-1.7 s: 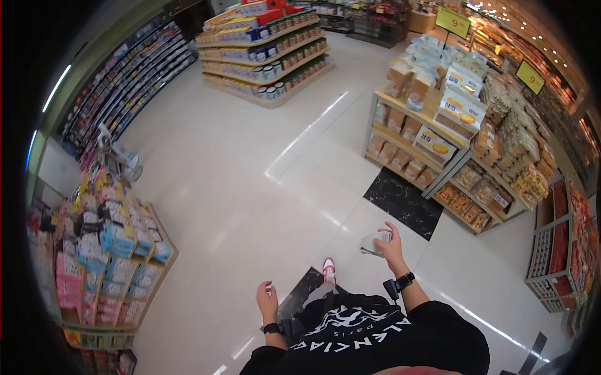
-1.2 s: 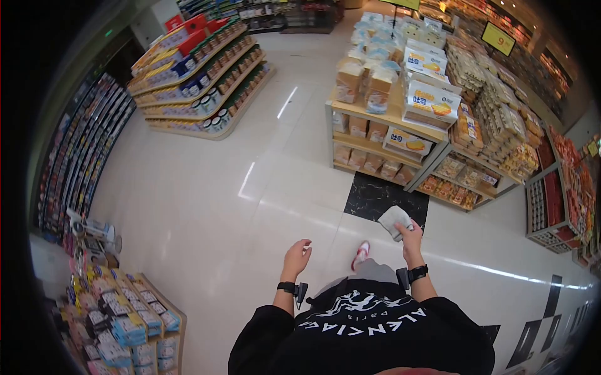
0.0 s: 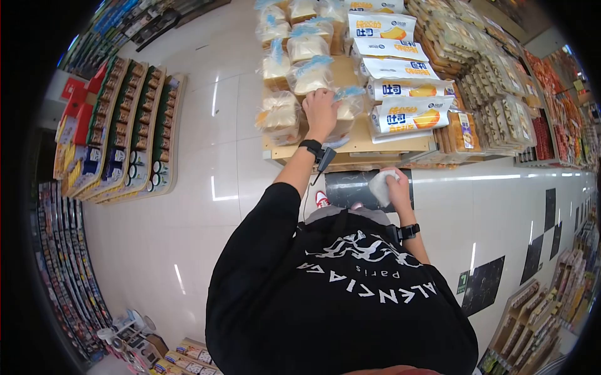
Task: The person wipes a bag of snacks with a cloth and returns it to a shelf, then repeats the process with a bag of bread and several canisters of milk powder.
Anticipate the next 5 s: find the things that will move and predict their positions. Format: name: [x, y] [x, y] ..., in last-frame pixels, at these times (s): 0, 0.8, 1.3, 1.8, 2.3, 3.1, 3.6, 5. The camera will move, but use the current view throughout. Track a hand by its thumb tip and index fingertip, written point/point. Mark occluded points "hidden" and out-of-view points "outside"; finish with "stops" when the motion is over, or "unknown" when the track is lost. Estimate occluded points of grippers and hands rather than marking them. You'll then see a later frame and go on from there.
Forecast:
white cleaning cloth: [381, 187] [367, 135] [375, 125] [375, 117] [376, 108] [381, 102] hidden [394, 129]
bagged bread loaf with blue top: [340, 111] [322, 123] [313, 135] [326, 134] [311, 128] [339, 136] [309, 137] [345, 129]
left hand: [338, 103]/[334, 90] [298, 107]/[285, 94] [279, 125]/[266, 111] [258, 117]/[257, 109] [281, 137]/[292, 117] [327, 155]/[322, 128] [277, 153]/[289, 122] [354, 164]/[311, 125]
right hand: [387, 178]/[382, 172] [371, 151]/[369, 129] [368, 128]/[359, 122] [382, 131]/[364, 128] [384, 116]/[368, 114] [378, 111]/[372, 85] [362, 141]/[344, 146] [384, 126]/[373, 112]

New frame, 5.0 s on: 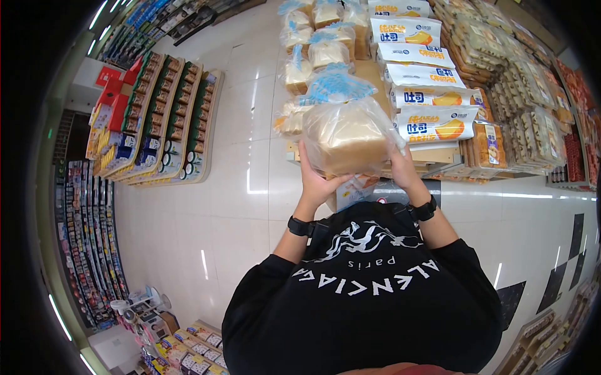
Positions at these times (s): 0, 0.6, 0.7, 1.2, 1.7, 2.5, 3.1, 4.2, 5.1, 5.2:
white cleaning cloth: [398, 141] [402, 148] [403, 149] [434, 135] [399, 180] [382, 155] [392, 146] [300, 160] [244, 133] [237, 128]
bagged bread loaf with blue top: [347, 139] [342, 136] [346, 136] [384, 138] [380, 136] [360, 131] stops
bagged bread loaf with yellow top: [292, 118] [292, 118] [292, 118] [292, 118] [292, 118] [292, 118] [292, 118] [252, 114] [186, 120] [178, 120]
left hand: [353, 174]/[314, 134] [344, 170]/[308, 130] [348, 171]/[315, 129] [378, 174]/[348, 124] [369, 165]/[346, 117] [353, 152]/[342, 129] [324, 183]/[317, 172] [283, 113]/[285, 109] [234, 151]/[229, 108] [229, 153]/[221, 110]
right hand: [386, 137]/[379, 122] [379, 156]/[372, 151] [391, 151]/[384, 146] [424, 130]/[420, 115] [393, 161]/[389, 147] [381, 143]/[380, 133] [397, 138]/[393, 127] [303, 147]/[301, 138] [236, 121]/[241, 117] [228, 117]/[235, 110]

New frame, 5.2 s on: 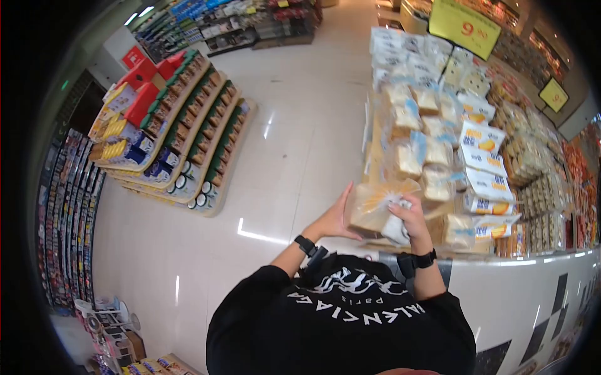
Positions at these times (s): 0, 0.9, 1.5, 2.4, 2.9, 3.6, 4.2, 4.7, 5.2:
white cleaning cloth: [396, 223] [339, 161] [343, 168] [369, 203] [379, 216] [393, 207] [377, 204] [383, 210] [390, 215]
bagged bread loaf with yellow top: [376, 206] [320, 188] [318, 160] [329, 160] [323, 165] [360, 182] [332, 179] [318, 188] [355, 193]
left hand: [361, 241]/[353, 184] [297, 220]/[309, 198] [303, 202]/[315, 184] [323, 200]/[334, 190] [304, 187]/[324, 181] [353, 219]/[333, 170] [326, 201]/[319, 175] [305, 209]/[314, 194] [348, 210]/[341, 179]
right hand: [389, 208]/[392, 199] [350, 135]/[335, 135] [338, 182]/[339, 154] [370, 217]/[368, 194] [377, 207]/[373, 195] [386, 205]/[389, 188] [371, 218]/[378, 192] [377, 209]/[368, 201] [384, 213]/[376, 203]

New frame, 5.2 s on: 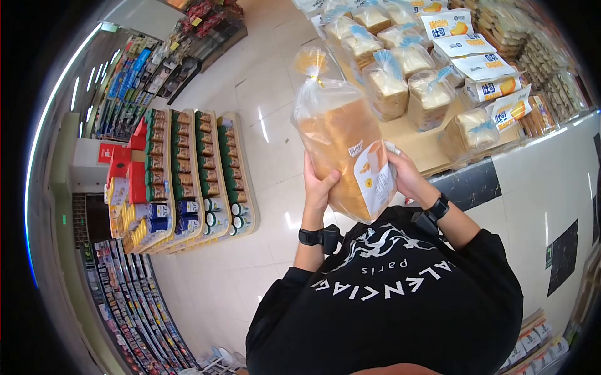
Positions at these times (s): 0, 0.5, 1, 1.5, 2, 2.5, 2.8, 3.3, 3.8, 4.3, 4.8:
white cleaning cloth: [392, 148] [384, 149] [357, 147] [393, 154] [396, 141] [380, 117] [406, 141] [440, 145] [440, 157] [434, 158] [428, 191]
bagged bread loaf with yellow top: [344, 145] [339, 153] [330, 165] [324, 160] [345, 153] [353, 154] [368, 152] [406, 120] [418, 118] [415, 125] [401, 138]
left hand: [337, 169]/[320, 141] [352, 173]/[336, 150] [343, 190]/[327, 164] [293, 194]/[304, 161] [340, 172]/[316, 150] [362, 180]/[342, 154] [374, 172]/[345, 143] [417, 148]/[364, 113] [422, 146]/[398, 122] [409, 143]/[399, 136] [378, 181]/[371, 168]
right hand: [384, 149]/[371, 144] [379, 150]/[372, 131] [361, 168]/[349, 135] [385, 153]/[373, 148] [397, 144]/[384, 137] [381, 125]/[370, 106] [402, 147]/[396, 129] [433, 148]/[435, 129] [425, 144]/[431, 114] [425, 147]/[427, 130] [411, 189]/[421, 183]

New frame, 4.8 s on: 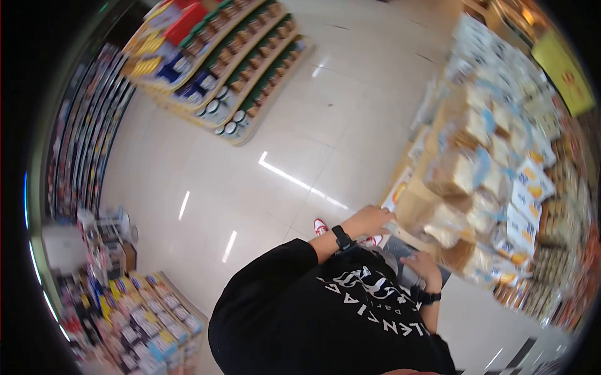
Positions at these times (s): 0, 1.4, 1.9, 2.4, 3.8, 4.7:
white cleaning cloth: [410, 273] [205, 96] [199, 77] [191, 63] [149, 44] [162, 42]
blue milk powder canister: [180, 64] [180, 64] [180, 64] [180, 62] [154, 62] [164, 58]
left hand: [388, 233]/[392, 217] [194, 127]/[192, 123] [173, 97]/[170, 97] [175, 70]/[168, 71] [148, 55]/[144, 63] [155, 53]/[150, 61]
right hand: [402, 261]/[411, 262] [205, 94]/[204, 95] [198, 73]/[198, 75] [189, 58]/[188, 55] [149, 45]/[146, 43] [159, 43]/[158, 46]

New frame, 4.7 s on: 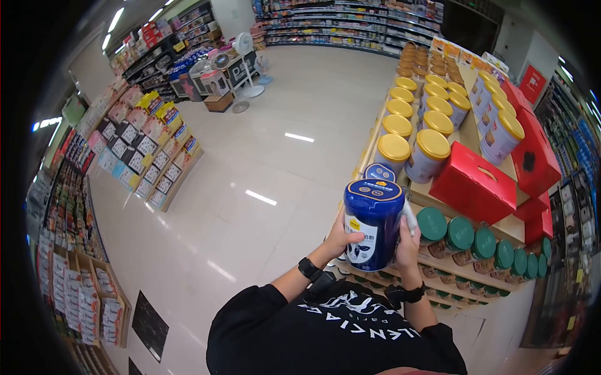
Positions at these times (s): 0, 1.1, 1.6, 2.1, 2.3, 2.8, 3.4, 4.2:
white cleaning cloth: [409, 217] [405, 241] [424, 230] [414, 239] [417, 240] [424, 240] [417, 244] [436, 248]
blue milk powder canister: [373, 225] [370, 219] [385, 231] [379, 224] [376, 229] [396, 221] [381, 227] [399, 220]
left hand: [364, 236]/[359, 200] [364, 230]/[366, 205] [385, 253]/[381, 213] [368, 235]/[374, 208] [357, 241]/[377, 219] [393, 231]/[383, 196] [358, 234]/[380, 222] [389, 237]/[398, 215]
right hand: [403, 217]/[402, 206] [397, 249]/[407, 225] [410, 249]/[426, 226] [409, 245]/[412, 226] [399, 244]/[386, 236] [421, 238]/[415, 228] [413, 242]/[402, 234] [434, 257]/[437, 236]

